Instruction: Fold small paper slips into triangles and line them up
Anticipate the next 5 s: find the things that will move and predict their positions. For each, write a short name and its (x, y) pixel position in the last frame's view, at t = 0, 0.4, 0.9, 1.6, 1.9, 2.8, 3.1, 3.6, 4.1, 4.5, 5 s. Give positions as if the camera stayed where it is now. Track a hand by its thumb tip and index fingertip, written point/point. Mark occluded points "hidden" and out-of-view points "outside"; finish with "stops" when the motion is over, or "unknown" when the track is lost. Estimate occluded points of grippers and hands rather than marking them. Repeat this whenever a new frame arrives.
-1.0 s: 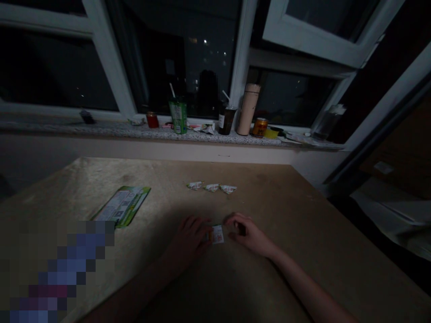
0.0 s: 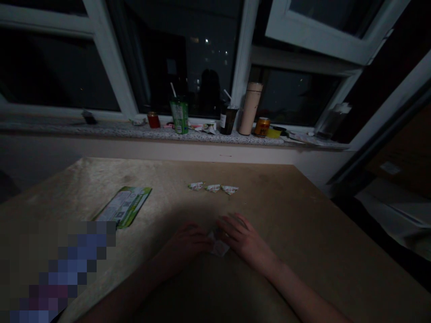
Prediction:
small printed paper slip: (218, 244) (215, 243) (214, 238) (215, 239) (214, 236) stops
left hand: (205, 244)/(216, 250) (195, 236)/(210, 237) (199, 278)/(212, 243) (203, 288)/(217, 245) (204, 299)/(219, 249) (203, 294)/(219, 247) (207, 298)/(221, 251) (205, 296)/(220, 248) (207, 294)/(222, 251) (209, 296)/(224, 249) (210, 301)/(223, 248)
right hand: (227, 244)/(216, 237) (226, 246)/(215, 240) (230, 249)/(216, 238) (227, 259)/(222, 252) (227, 250)/(225, 250) (222, 236)/(225, 233) (220, 236)/(225, 233) (220, 234)/(226, 233) (220, 234)/(226, 233) (221, 233)/(226, 232) (227, 244)/(219, 238)

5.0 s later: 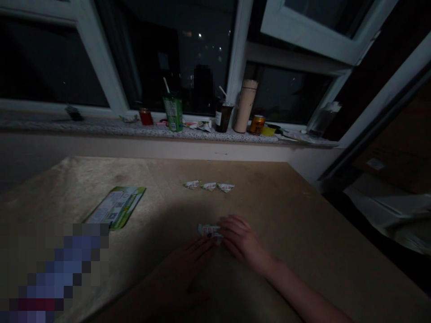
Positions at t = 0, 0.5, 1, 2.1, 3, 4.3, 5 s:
left hand: (208, 299)/(220, 246) (209, 302)/(221, 248) (209, 293)/(222, 251) (211, 299)/(221, 249) (208, 299)/(221, 250) (208, 294)/(221, 251) (204, 278)/(219, 250)
right hand: (223, 241)/(216, 236) (224, 265)/(215, 248) (223, 263)/(214, 249) (227, 250)/(218, 242) (230, 243)/(222, 235) (233, 240)/(226, 233) (224, 253)/(216, 234)

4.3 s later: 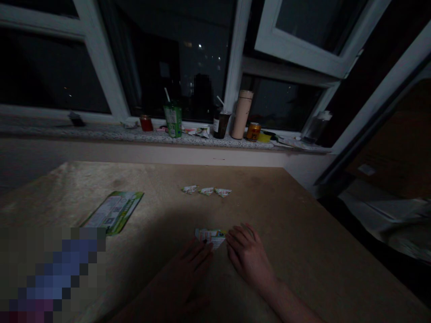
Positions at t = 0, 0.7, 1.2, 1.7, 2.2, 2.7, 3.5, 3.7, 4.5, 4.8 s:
small printed paper slip: (211, 238) (210, 239) (209, 238) (209, 238) (210, 237) (212, 244) (211, 249) (209, 247) stops
left hand: (205, 301)/(218, 256) (200, 285)/(217, 255) (197, 287)/(215, 257) (199, 291)/(217, 257) (198, 288)/(214, 254) (202, 272)/(210, 243) (198, 260)/(212, 244) (195, 256)/(211, 243) (204, 257)/(211, 248) (202, 252)/(210, 247)
right hand: (230, 246)/(224, 238) (221, 258)/(213, 239) (222, 259)/(213, 239) (221, 259)/(213, 240) (223, 259)/(214, 242) (217, 282)/(208, 278) (223, 262)/(212, 252) (223, 263)/(213, 253) (217, 263)/(213, 255) (211, 259)/(217, 252)

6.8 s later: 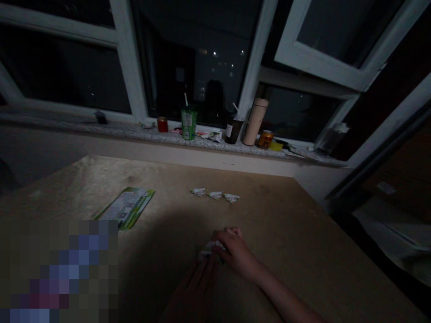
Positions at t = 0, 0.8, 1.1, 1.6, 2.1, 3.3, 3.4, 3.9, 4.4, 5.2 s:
left hand: (215, 309)/(220, 267) outside/(217, 266) outside/(217, 261) (217, 309)/(218, 255) (216, 314)/(221, 254) (217, 317)/(224, 256) (217, 316)/(224, 255) (216, 315)/(222, 256) (217, 313)/(223, 255) outside/(219, 268)
right hand: (214, 248)/(212, 245) (214, 248)/(213, 246) (214, 249)/(212, 246) (227, 266)/(214, 257) (229, 285)/(219, 260) (233, 266)/(224, 260) (234, 265)/(225, 259) (237, 263)/(227, 258) (230, 275)/(218, 261) (230, 276)/(216, 265)

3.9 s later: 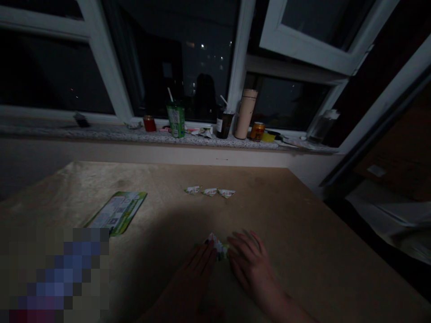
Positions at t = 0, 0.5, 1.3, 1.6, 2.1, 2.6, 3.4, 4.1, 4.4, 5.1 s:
left hand: (217, 310)/(220, 252) (218, 308)/(220, 251) (222, 318)/(218, 264) (222, 316)/(217, 263) (223, 317)/(217, 265) (222, 304)/(215, 263) (210, 273)/(210, 254) (202, 251)/(210, 233) (201, 251)/(207, 233) (191, 252)/(202, 247)
right hand: (234, 258)/(225, 254) (228, 271)/(215, 258) (228, 271)/(213, 263) (228, 272)/(214, 263) (229, 271)/(215, 263) (223, 271)/(210, 256) (222, 279)/(208, 253) (226, 259)/(218, 239) (216, 253)/(210, 239) (221, 246)/(218, 246)

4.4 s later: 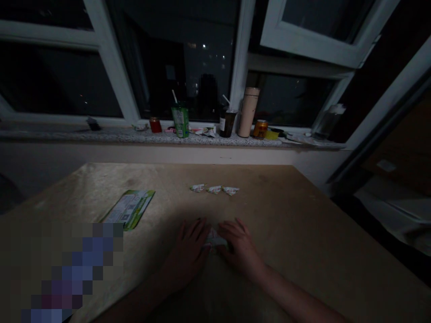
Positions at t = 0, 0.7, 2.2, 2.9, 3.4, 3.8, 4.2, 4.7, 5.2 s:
left hand: (207, 245)/(212, 228) (198, 245)/(208, 241) (218, 301)/(228, 254) (225, 306)/(230, 251) (226, 307)/(229, 252) (225, 305)/(230, 253) (226, 306)/(230, 253) (227, 306)/(230, 255) (227, 303)/(230, 254)
right hand: (221, 248)/(215, 234) (226, 240)/(223, 240) (227, 250)/(231, 244) (229, 241)/(229, 244) (230, 246)/(234, 244) (231, 248)/(234, 243) (230, 247)/(235, 240) (230, 248)/(234, 240) (228, 250)/(230, 244)

